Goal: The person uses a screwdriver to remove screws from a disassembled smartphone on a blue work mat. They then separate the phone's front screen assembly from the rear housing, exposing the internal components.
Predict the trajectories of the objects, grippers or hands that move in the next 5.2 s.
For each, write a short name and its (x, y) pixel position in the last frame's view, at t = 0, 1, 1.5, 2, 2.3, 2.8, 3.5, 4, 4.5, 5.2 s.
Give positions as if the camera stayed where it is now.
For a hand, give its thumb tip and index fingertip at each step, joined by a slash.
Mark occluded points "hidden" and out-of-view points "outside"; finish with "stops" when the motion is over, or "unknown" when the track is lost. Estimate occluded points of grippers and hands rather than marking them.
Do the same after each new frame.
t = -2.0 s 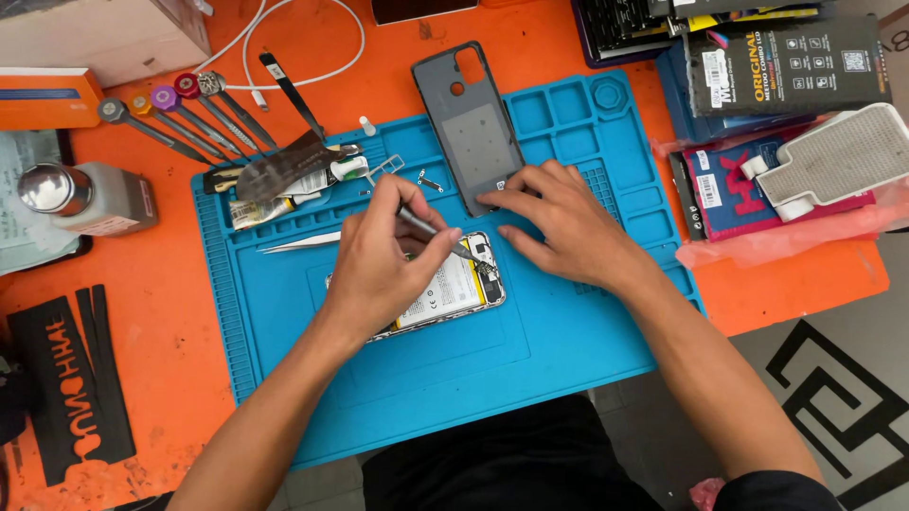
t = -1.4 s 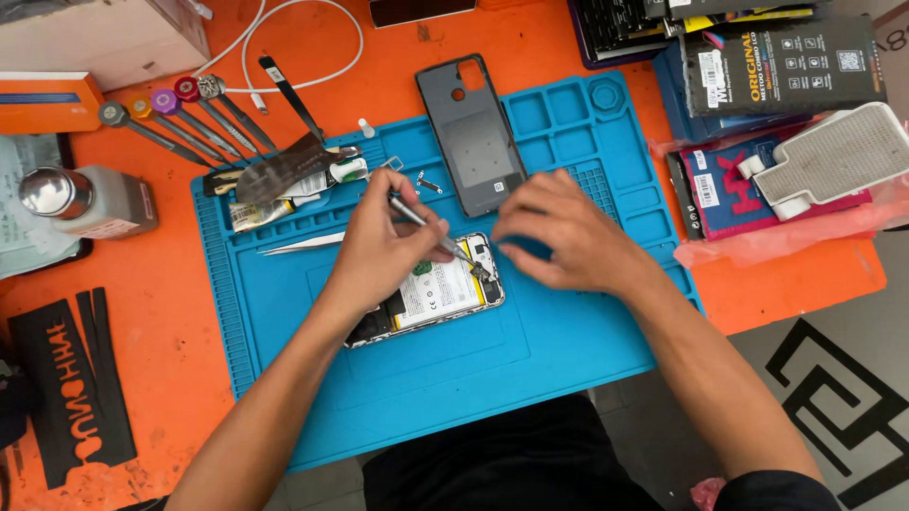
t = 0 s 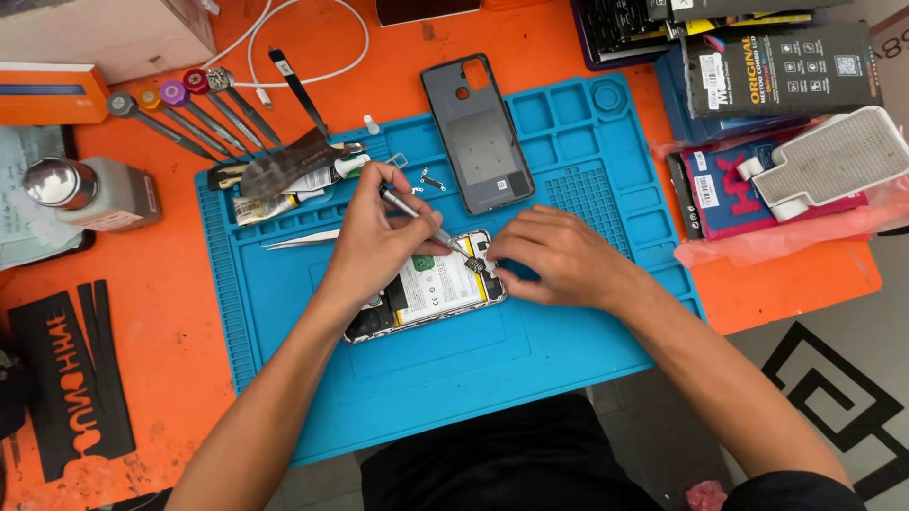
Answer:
silver precision screwdriver: (426, 226) (428, 226) (440, 231) (447, 234) (448, 234) (450, 235) (457, 241) (462, 247) (441, 231) (442, 234)
small dark phone component: (477, 265) (476, 266) (488, 267) (490, 268) (492, 268) (495, 269) hidden hidden (492, 267) (489, 282)
left hand: (435, 219)/(414, 189) (436, 221)/(416, 191) (451, 229)/(427, 200) (458, 233)/(435, 206) (456, 234)/(434, 204) (460, 236)/(438, 208) (469, 242)/(450, 217) (487, 249)/(478, 238) (452, 224)/(422, 202) (461, 241)/(433, 208)
right hand: (494, 267)/(491, 259) (493, 265)/(497, 264) (497, 260)/(497, 259) (500, 262)/(497, 261) (501, 260)/(493, 259) (504, 261)/(493, 261) (505, 256)/(485, 262) (505, 262)/(489, 261) (506, 266)/(493, 264) (508, 278)/(499, 282)

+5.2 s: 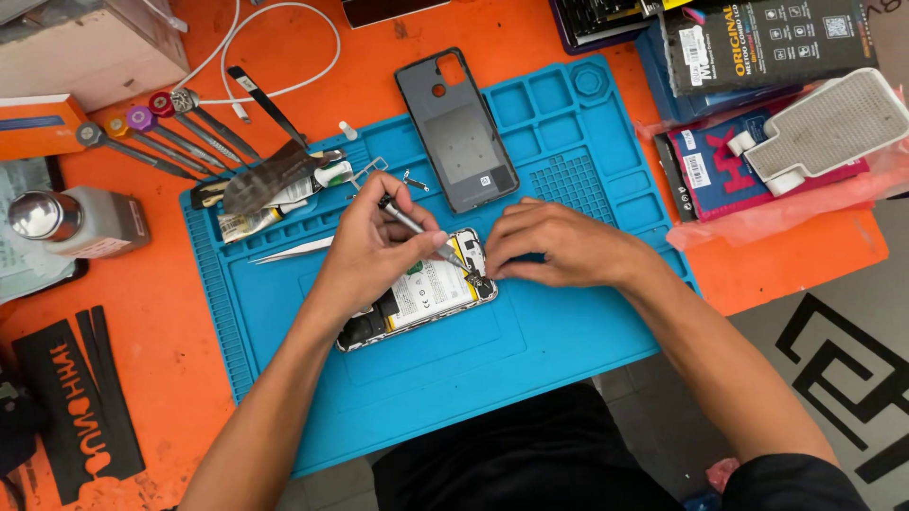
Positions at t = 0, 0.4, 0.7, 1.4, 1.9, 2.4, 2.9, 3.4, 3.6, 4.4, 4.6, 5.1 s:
silver precision screwdriver: (425, 236) (415, 227) (418, 228) (433, 234) (445, 238) (451, 241) (456, 243) (457, 244) (459, 245) (447, 237) (444, 235) (438, 231)
left hand: (444, 241)/(413, 210) (430, 223)/(404, 200) (428, 223)/(397, 199) (461, 274)/(501, 256) (449, 253)/(442, 221) (482, 266)/(494, 254) (463, 251)/(474, 225) (466, 254)/(477, 226) (468, 257)/(479, 229) (490, 257)/(496, 260) (499, 243)/(487, 257) (469, 225)/(435, 202)
right hand: (496, 274)/(485, 279) (496, 283)/(500, 286) (495, 268)/(490, 271) (496, 291)/(484, 254) (494, 293)/(483, 270) (499, 292)/(484, 269) (496, 294)/(479, 271) (497, 292)/(480, 269) (497, 292)/(480, 269) (495, 295)/(493, 263) (502, 278)/(497, 250) (499, 261)/(485, 258)

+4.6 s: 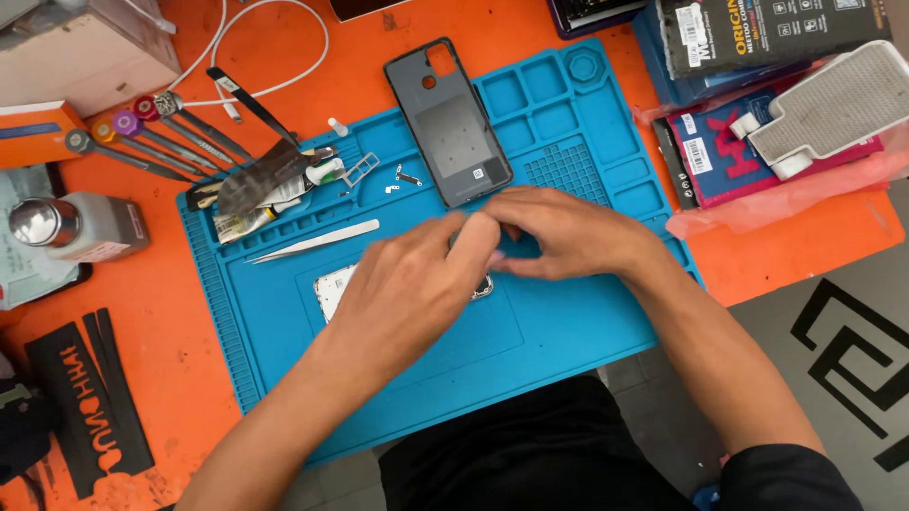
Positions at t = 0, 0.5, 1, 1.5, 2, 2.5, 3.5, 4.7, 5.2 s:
silver precision screwdriver: (427, 233) (419, 230) (364, 254) (349, 258) (344, 260) (342, 256) (341, 257) (275, 228) (318, 258)
small dark phone component: hidden hidden (430, 274) (427, 278) (427, 277) (427, 272) (430, 273) (373, 211) (386, 237)
left hand: (482, 238)/(469, 253) (455, 221)/(418, 199) (381, 228)/(346, 209) (381, 233)/(350, 215) (383, 234)/(350, 211) (385, 237)/(351, 211) (385, 236)/(349, 213) (311, 217)/(286, 211) (321, 262)/(326, 246)
right hand: (494, 272)/(487, 244) (490, 256)/(475, 253) (485, 270)/(479, 272) (480, 267)/(476, 268) (486, 260)/(485, 269) (484, 267)/(478, 267) (467, 277)/(463, 280) (453, 264)/(439, 242) (455, 312)/(431, 242)

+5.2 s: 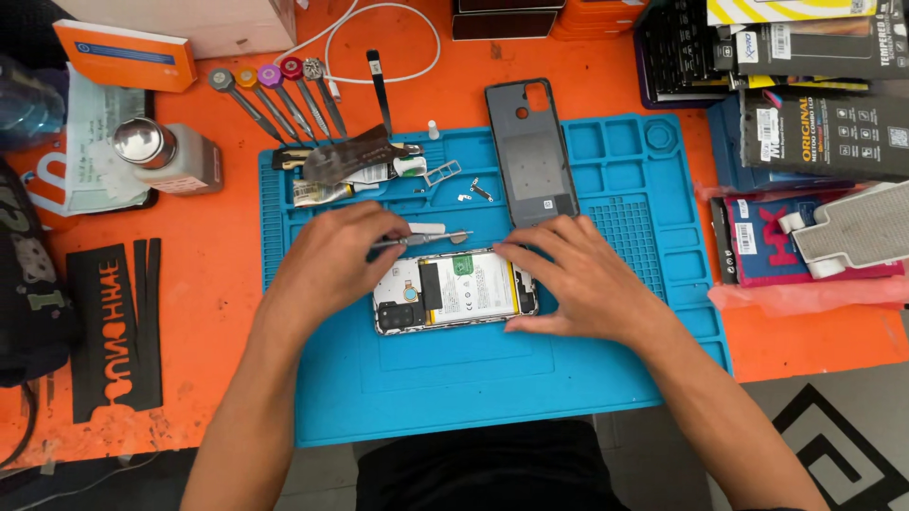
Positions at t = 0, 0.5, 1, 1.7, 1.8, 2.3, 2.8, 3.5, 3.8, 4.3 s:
opened smartphone: (454, 290) (454, 290) (454, 290) (454, 290) (454, 290) (454, 290) (454, 290) (454, 294) (462, 306) (520, 245)
silver tweezers: (422, 229) (397, 228) (397, 221) (404, 222) (403, 222) (406, 221) (334, 244) stops
small white-handled ejector pin: (433, 129) (433, 129) (433, 129) (433, 129) (433, 129) (438, 116) (449, 246) (420, 231) (401, 216) (403, 215)
left hand: (392, 246)/(402, 232) (361, 226)/(367, 213) (366, 223)/(368, 213) (381, 233)/(386, 217) (382, 232)/(387, 216) (388, 236)/(391, 222) (457, 256)/(456, 239) (423, 236)/(426, 226) (415, 221)/(414, 211) (414, 212)/(414, 208)
right hand: (502, 324)/(498, 254) (502, 326)/(499, 253) (501, 326)/(499, 255) (473, 308)/(480, 242) (462, 251)/(471, 219) (437, 126)/(441, 118) (459, 261)/(455, 236) (462, 339)/(457, 255) (461, 361)/(446, 264) (536, 246)/(475, 241)

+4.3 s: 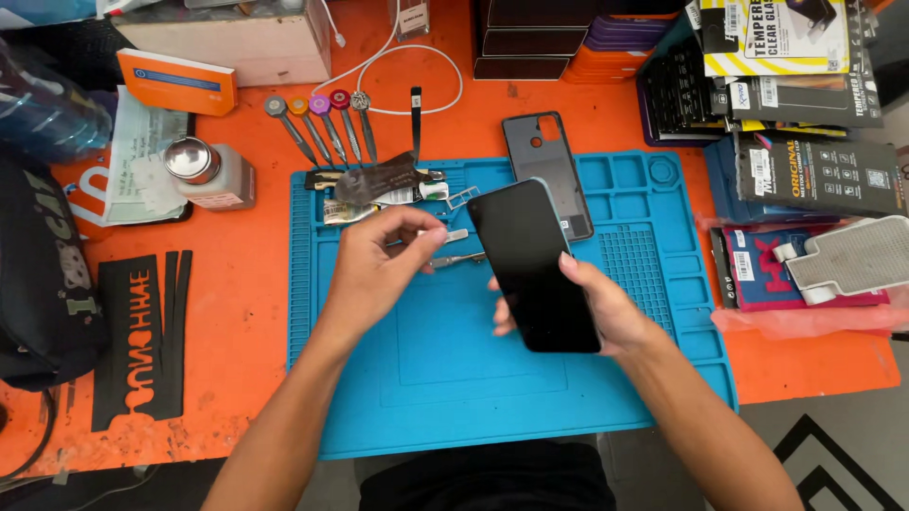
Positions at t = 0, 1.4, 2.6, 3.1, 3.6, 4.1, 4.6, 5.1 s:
opened smartphone: (534, 265) (521, 292) (514, 285) (516, 287) (516, 285) (519, 298) (507, 298) (521, 296)
small white-handled ejector pin: (430, 233) (463, 247) (459, 251) (458, 253) (451, 248) (459, 254) hidden hidden
left hand: (440, 230)/(440, 227) (471, 252)/(469, 245) (465, 255)/(473, 243) (466, 257)/(473, 246) (463, 251)/(469, 240) (453, 258)/(466, 239) (457, 257)/(464, 239) (461, 261)/(471, 234)
right hand: (554, 264)/(494, 260) (525, 262)/(519, 223) (515, 267)/(544, 196) (515, 267)/(545, 194) (516, 264)/(542, 195) (514, 276)/(537, 202) (504, 281)/(532, 203) (513, 273)/(539, 198)

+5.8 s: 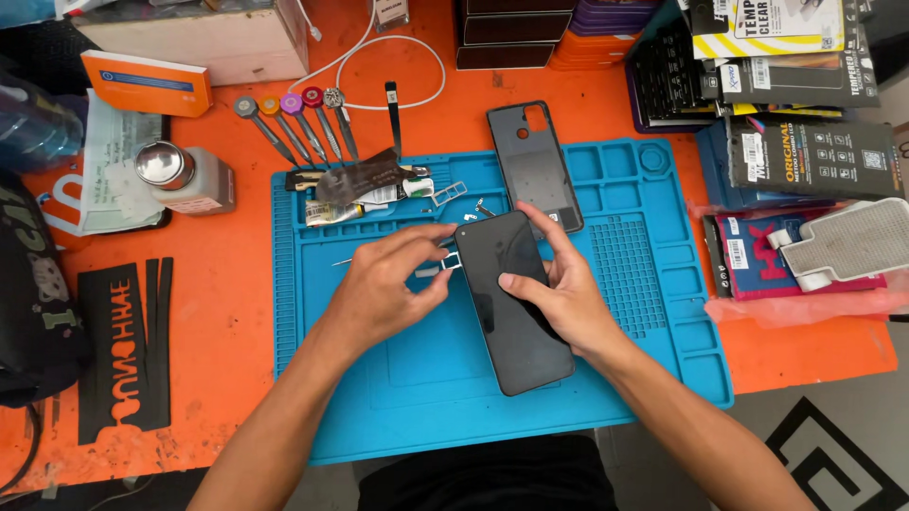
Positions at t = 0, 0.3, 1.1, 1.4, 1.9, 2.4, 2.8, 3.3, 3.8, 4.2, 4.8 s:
opened smartphone: (514, 304) (517, 302) (536, 289) (532, 292) (531, 295) (505, 284) (463, 270) (457, 271) (452, 265) stops
white SIM card tray: (449, 261) (449, 262) (455, 286) (455, 286) (455, 286) hidden hidden hidden hidden hidden hidden
left hand: (447, 268)/(449, 255) (439, 271)/(441, 260) (442, 293)/(438, 284) (437, 297)/(438, 290) (429, 304)/(434, 288) (481, 333)/(479, 250) (436, 238)/(406, 192) (453, 243)/(416, 182) (449, 241)/(403, 175) stops
right hand: (502, 277)/(518, 200) (503, 276)/(516, 199) (524, 268)/(537, 188) (523, 274)/(534, 191) (519, 274)/(529, 193) (537, 248)/(568, 215) (511, 306)/(501, 265) (509, 310)/(490, 294) (495, 315)/(483, 288) stops

